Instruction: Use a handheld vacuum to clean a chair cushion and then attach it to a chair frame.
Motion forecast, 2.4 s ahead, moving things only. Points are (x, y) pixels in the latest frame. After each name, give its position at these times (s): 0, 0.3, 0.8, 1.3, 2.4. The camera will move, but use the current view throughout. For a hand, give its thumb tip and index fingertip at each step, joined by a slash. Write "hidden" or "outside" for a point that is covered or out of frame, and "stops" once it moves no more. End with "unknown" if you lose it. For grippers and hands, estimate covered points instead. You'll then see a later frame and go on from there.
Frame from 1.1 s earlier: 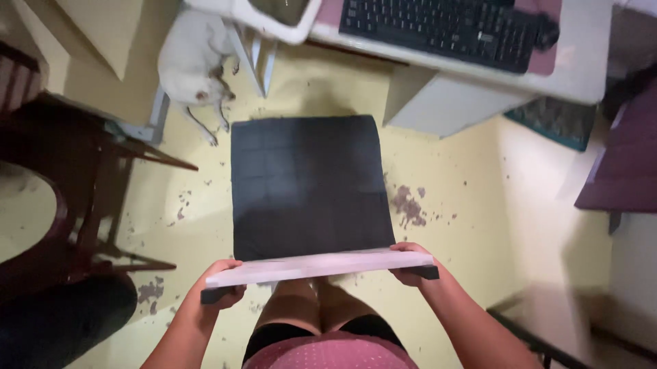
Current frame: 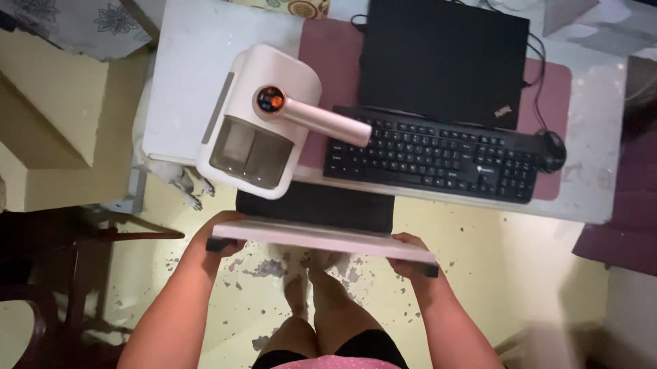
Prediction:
white and pink handheld vacuum: (263, 121) (263, 121) (263, 121) (268, 138) (261, 115)
left hand: (241, 222)/(245, 230) (236, 215)/(245, 225) (213, 217)/(217, 208) (223, 199)/(228, 186) (200, 163)/(208, 153)
right hand: (397, 236)/(393, 240) (392, 235)/(387, 241) (380, 194)/(380, 177) (304, 161)/(308, 133) (274, 145)/(291, 119)

